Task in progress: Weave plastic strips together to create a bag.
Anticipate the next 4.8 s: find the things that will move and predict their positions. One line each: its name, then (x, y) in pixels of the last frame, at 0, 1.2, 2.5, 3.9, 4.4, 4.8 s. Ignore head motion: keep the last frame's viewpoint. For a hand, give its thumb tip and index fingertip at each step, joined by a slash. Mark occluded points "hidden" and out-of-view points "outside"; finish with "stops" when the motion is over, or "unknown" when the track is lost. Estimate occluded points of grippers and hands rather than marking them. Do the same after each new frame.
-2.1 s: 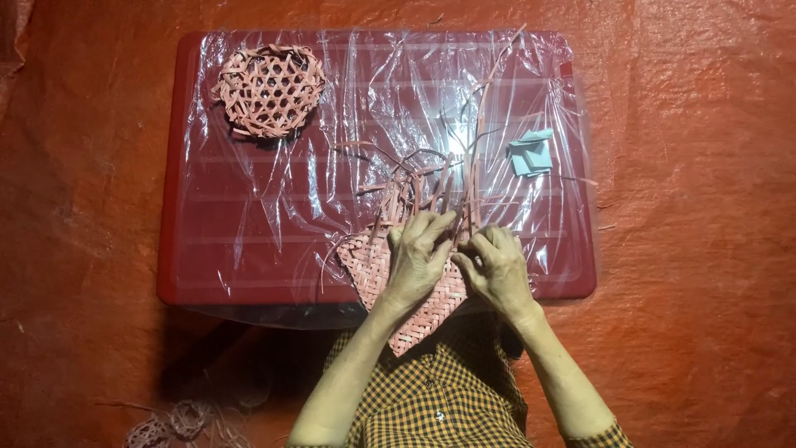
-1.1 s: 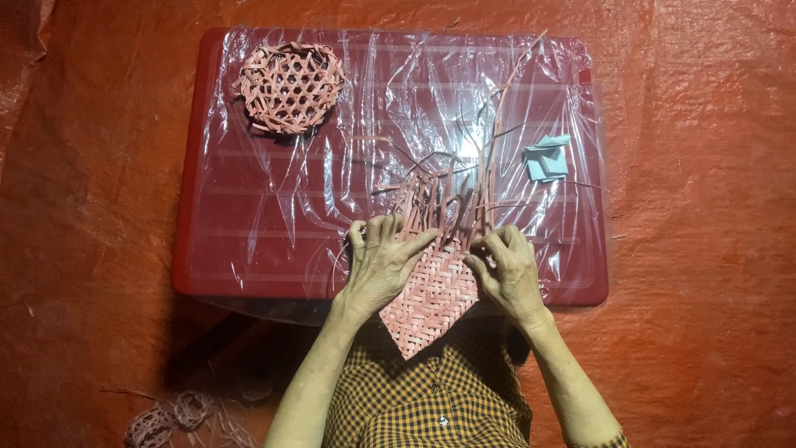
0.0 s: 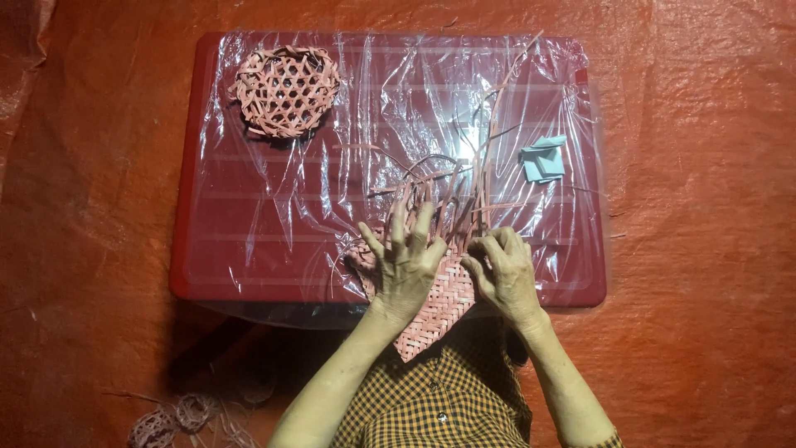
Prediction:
left hand: (425, 245)/(432, 248) (435, 262)/(454, 250) (449, 253)/(452, 259) (471, 256)/(466, 259) (477, 258)/(463, 254) (478, 252)/(462, 255)
right hand: (463, 258)/(474, 251) (462, 255)/(474, 250) (490, 245)/(487, 230) (493, 257)/(486, 255) (489, 235)/(486, 220) (488, 238)/(489, 231)

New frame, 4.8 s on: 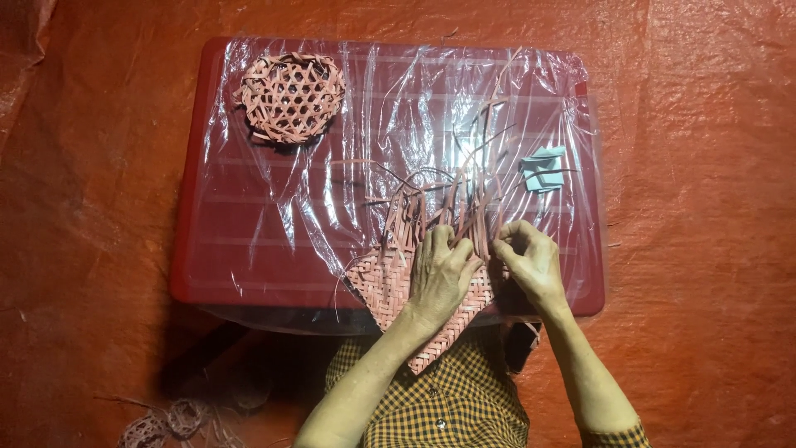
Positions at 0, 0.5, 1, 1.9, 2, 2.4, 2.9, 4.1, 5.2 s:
left hand: (481, 261)/(465, 263) (483, 262)/(466, 264) (495, 265)/(473, 268) (448, 280)/(474, 260) (430, 273)/(441, 265) (412, 271)/(401, 238) (407, 269)/(407, 252) (363, 251)/(374, 232) (390, 266)/(390, 242)
right hand: (491, 246)/(491, 240) (492, 263)/(496, 260) (495, 264)/(495, 258) (472, 267)/(473, 258) (468, 266)/(468, 263) (470, 267)/(447, 253) (456, 270)/(445, 258) stops

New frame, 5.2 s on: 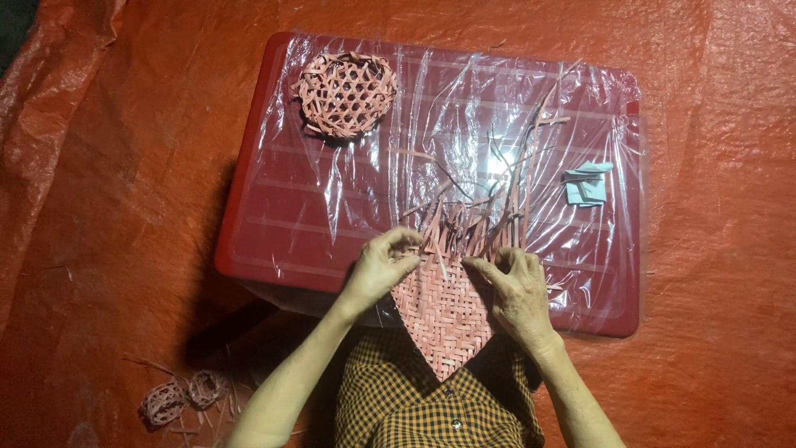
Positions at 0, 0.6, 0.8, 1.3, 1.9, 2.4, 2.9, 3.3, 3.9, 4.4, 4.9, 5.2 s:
left hand: (419, 266)/(422, 241) (423, 248)/(417, 256) (414, 248)/(414, 252) (411, 253)/(410, 238) (420, 255)/(413, 237) (413, 249)/(411, 251) (415, 249)/(412, 231) (415, 250)/(416, 238) (411, 252)/(408, 251) (407, 257)/(408, 259) stops

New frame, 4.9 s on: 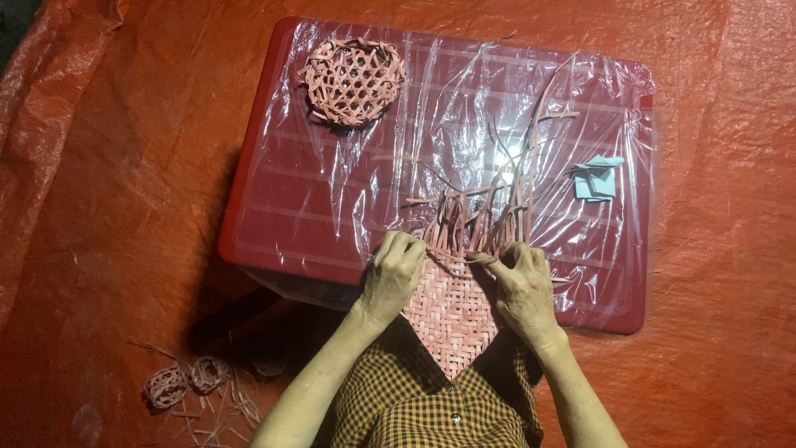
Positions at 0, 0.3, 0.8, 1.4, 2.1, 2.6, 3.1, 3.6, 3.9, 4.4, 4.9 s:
left hand: (417, 253)/(418, 258) (418, 255)/(417, 258) (422, 260)/(435, 251) (419, 262)/(428, 256) (437, 270)/(425, 195) (442, 264)/(443, 194) (424, 259)/(442, 251) (440, 259)/(441, 250) (440, 254)/(445, 246) (437, 251)/(457, 240) (446, 256)/(448, 248)
right hand: (493, 268)/(474, 258) (487, 273)/(475, 263) (472, 280)/(473, 263) (449, 278)/(453, 259) (481, 250)/(475, 240) (469, 258)/(470, 249) (521, 247)/(520, 244) (502, 248)/(495, 240) (523, 243)/(535, 227) (524, 254)/(523, 246) (480, 264)/(483, 243)

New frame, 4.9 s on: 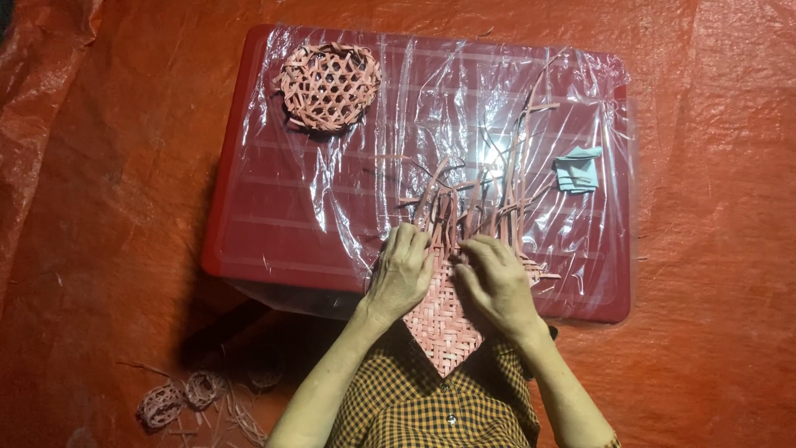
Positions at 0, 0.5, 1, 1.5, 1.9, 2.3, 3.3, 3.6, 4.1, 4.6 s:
left hand: (428, 259)/(429, 251) (422, 258)/(428, 255) (419, 263)/(427, 259) (422, 257)/(425, 261) (407, 252)/(413, 226) (422, 252)/(424, 229) (422, 255)/(424, 239) (417, 253)/(418, 243) (412, 252)/(424, 237) (415, 250)/(418, 234)
right hand: (461, 265)/(462, 244) (450, 271)/(453, 248) (452, 273)/(455, 255) (451, 266)/(440, 249) (446, 259)/(440, 263) (443, 257)/(439, 262) (439, 256)/(433, 250) (439, 257)/(430, 243) (442, 256)/(432, 235) (436, 260)/(428, 241)

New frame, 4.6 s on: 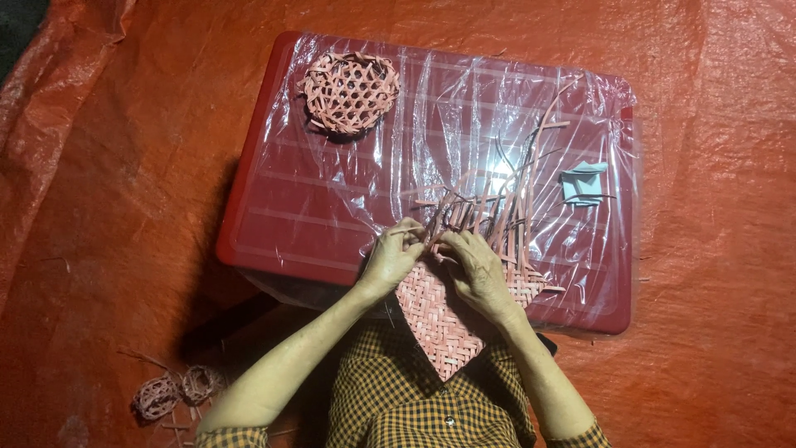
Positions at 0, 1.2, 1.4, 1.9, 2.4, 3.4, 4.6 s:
left hand: (423, 251)/(428, 236) (421, 254)/(423, 244) (422, 252)/(424, 247) (415, 256)/(416, 249) (418, 253)/(416, 243) (414, 265)/(411, 269) (410, 249)/(407, 259)
right hand: (444, 261)/(438, 241) (442, 265)/(435, 258) (437, 268)/(436, 247) (433, 269)/(436, 230) (427, 282)/(421, 260) (454, 255)/(459, 231) (442, 273)/(443, 275)

